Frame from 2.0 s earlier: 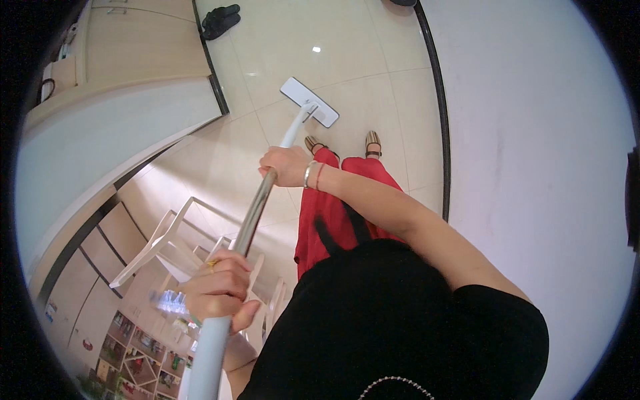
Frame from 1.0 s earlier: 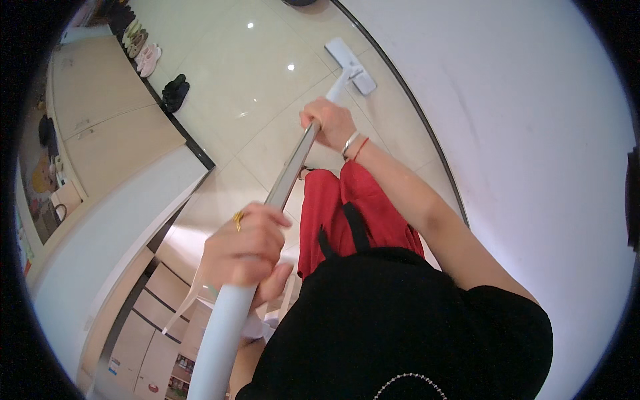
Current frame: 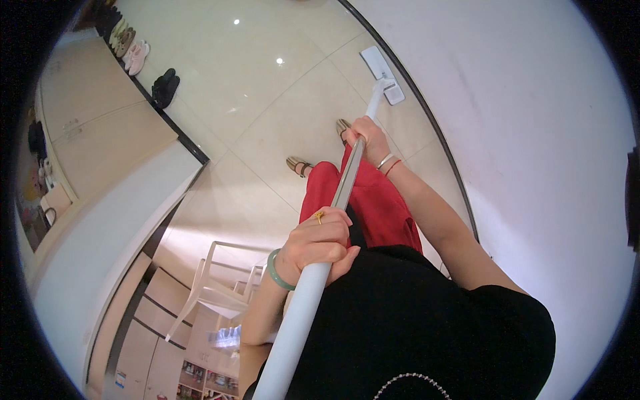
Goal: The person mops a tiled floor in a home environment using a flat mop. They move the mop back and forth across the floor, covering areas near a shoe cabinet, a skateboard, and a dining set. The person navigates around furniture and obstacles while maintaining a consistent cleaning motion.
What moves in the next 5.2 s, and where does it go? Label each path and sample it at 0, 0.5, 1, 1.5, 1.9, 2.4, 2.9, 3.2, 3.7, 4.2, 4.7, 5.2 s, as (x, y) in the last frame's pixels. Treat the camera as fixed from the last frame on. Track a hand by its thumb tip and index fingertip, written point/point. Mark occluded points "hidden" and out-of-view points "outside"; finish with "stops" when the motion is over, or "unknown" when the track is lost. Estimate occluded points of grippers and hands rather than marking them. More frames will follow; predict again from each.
white flat mop: (356, 156) (241, 221) (220, 249) (251, 194) (242, 211) (252, 292) (262, 304) (240, 276) (235, 254) (279, 308) (234, 263) (232, 246)
left hand: (357, 245)/(334, 254) (233, 312)/(218, 321) (232, 326)/(218, 335) (259, 281)/(247, 297) (243, 284)/(234, 297) (267, 349)/(265, 357) (271, 358)/(269, 365) (253, 330)/(252, 339) (249, 305)/(252, 316) (287, 358)/(288, 365) (245, 314)/(244, 323) (244, 299)/(246, 308)
right hand: (352, 138)/(357, 139) (256, 196)/(256, 198) (232, 223)/(234, 223) (261, 163)/(266, 156) (253, 175)/(259, 172) (264, 267)/(266, 267) (279, 274)/(278, 276) (253, 242)/(251, 244) (244, 218)/(244, 220) (292, 280)/(291, 281) (245, 228)/(244, 231) (241, 210)/(241, 213)

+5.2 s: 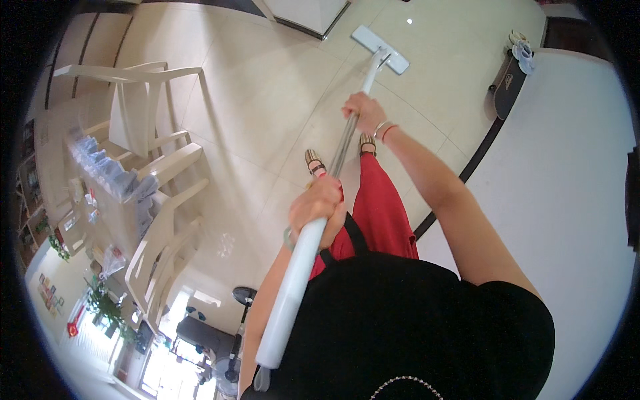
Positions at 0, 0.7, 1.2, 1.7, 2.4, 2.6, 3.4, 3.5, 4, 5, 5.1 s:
white flat mop: (349, 130) (284, 218) (369, 113) (263, 158) (264, 247) (284, 227) (365, 165) (342, 185) (261, 250) (283, 212) (277, 215)
left hand: (343, 200)/(332, 213) (267, 313)/(255, 322) (369, 177)/(356, 187) (225, 242)/(216, 253) (243, 330)/(244, 337) (261, 317)/(260, 324) (358, 242)/(347, 252) (328, 266)/(316, 276) (247, 330)/(236, 336) (268, 294)/(266, 303) (262, 297)/(261, 306)
right hand: (351, 115)/(348, 116) (293, 200)/(292, 200) (370, 100)/(369, 100) (279, 142)/(277, 144) (279, 225)/(277, 225) (299, 206)/(297, 206) (364, 144)/(365, 144) (344, 163)/(344, 163) (271, 223)/(274, 224) (294, 183)/(292, 184) (289, 187)/(287, 188)

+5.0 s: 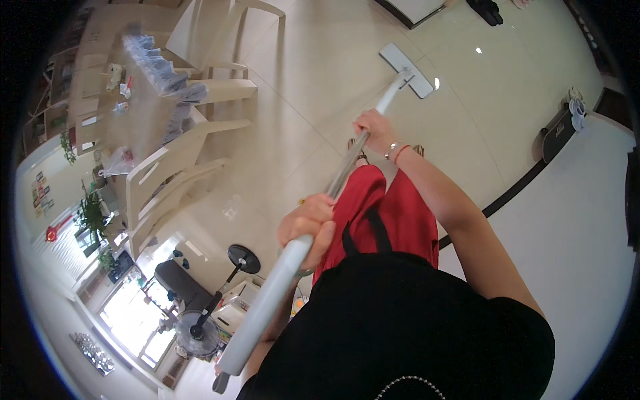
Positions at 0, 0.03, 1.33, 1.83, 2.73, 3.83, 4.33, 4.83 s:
white flat mop: (358, 146) (349, 147) (422, 175) (384, 204) (336, 255) (280, 287) (312, 281) (390, 207)
left hand: (327, 223)/(321, 233) (316, 226)/(311, 237) (425, 242)/(414, 255) (378, 285)/(363, 296) (346, 330)/(334, 342) (277, 349)/(267, 355) (326, 352)/(312, 358) (382, 283)/(375, 292)
right hand: (362, 133)/(361, 132) (355, 136)/(353, 135) (418, 149)/(418, 148) (386, 173)/(390, 175) (347, 222)/(347, 220) (299, 260)/(296, 261) (325, 254)/(323, 255) (395, 179)/(393, 176)

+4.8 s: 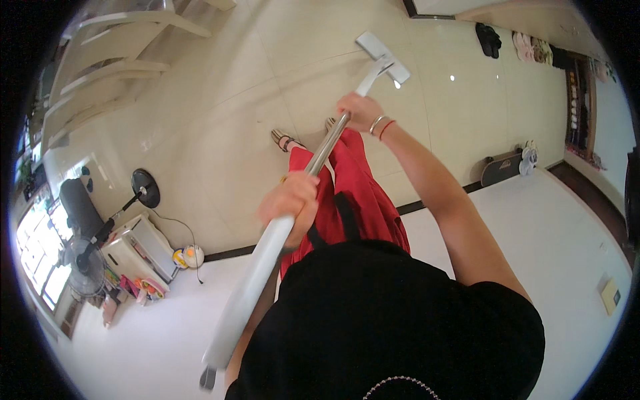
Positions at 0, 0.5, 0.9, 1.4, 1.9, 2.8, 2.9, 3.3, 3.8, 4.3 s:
white flat mop: (337, 130) (370, 142) (259, 178) (208, 192) (360, 183) (322, 205) (292, 199) (213, 205) (289, 237) (309, 255)
left hand: (315, 204)/(303, 215) (356, 209)/(339, 214) (215, 257)/(197, 262) (165, 295)/(149, 291) (333, 245)/(316, 248) (286, 257)/(275, 257) (240, 259)/(226, 260) (163, 291)/(150, 292) (248, 299)/(236, 298) (271, 301)/(264, 303)
right hand: (342, 119)/(341, 115) (371, 128)/(373, 128) (277, 158)/(278, 158) (225, 176)/(223, 174) (351, 169)/(351, 163) (322, 185)/(325, 186) (294, 178)/(296, 180) (224, 176)/(223, 178) (293, 212)/(293, 208) (311, 229)/(313, 230)

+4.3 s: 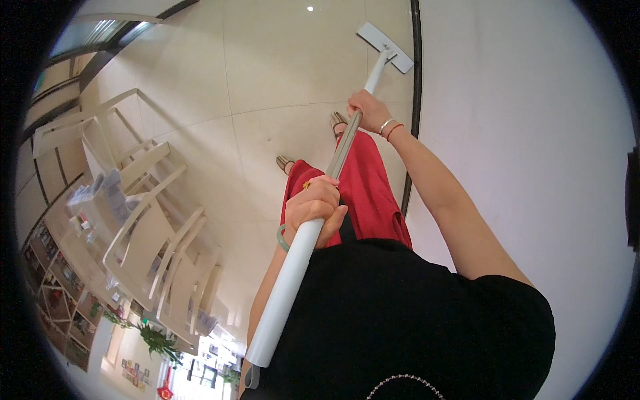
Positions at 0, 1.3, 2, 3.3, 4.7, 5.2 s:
white flat mop: (353, 125) (237, 249) (367, 225) (286, 270) (353, 311) (355, 313)
left hand: (346, 206)/(332, 216) (237, 337)/(223, 337) (356, 298)/(345, 304) (259, 334)/(251, 338) (339, 355)/(336, 358) (340, 351)/(336, 354)
right hand: (354, 114)/(355, 113) (247, 219)/(248, 220) (359, 196)/(362, 195) (285, 237)/(289, 239) (348, 287)/(349, 284) (352, 289)/(354, 291)

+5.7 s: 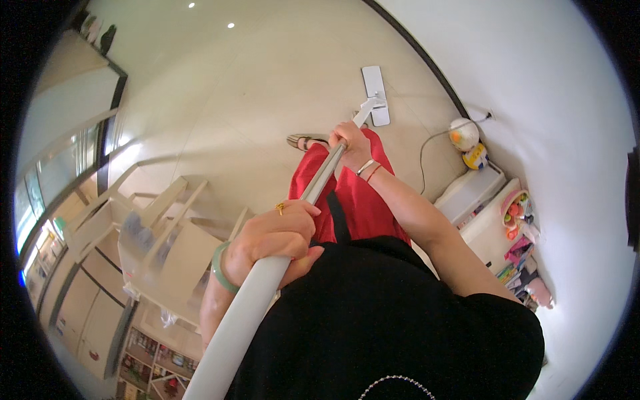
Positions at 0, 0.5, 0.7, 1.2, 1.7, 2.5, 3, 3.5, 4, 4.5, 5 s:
white flat mop: (336, 156) (191, 184) (177, 193) (161, 175) (174, 172) (257, 264) (252, 253) (242, 210) (233, 198) (225, 216) (231, 215)
left hand: (320, 250)/(295, 260) (175, 275)/(163, 285) (166, 274)/(158, 285) (127, 233)/(126, 257) (153, 227)/(152, 247) (251, 320)/(255, 334) (207, 289)/(215, 301) (180, 235)/(192, 229) (185, 231)/(185, 226) (188, 257)/(181, 252) (196, 259)/(190, 255)
right hand: (330, 140)/(337, 143) (214, 164)/(219, 163) (200, 175)/(205, 173) (198, 158)/(197, 154) (203, 148)/(202, 144) (281, 234)/(277, 231) (277, 214)/(276, 222) (266, 189)/(273, 188) (267, 181)/(263, 177) (263, 196)/(259, 194) (266, 193)/(263, 191)

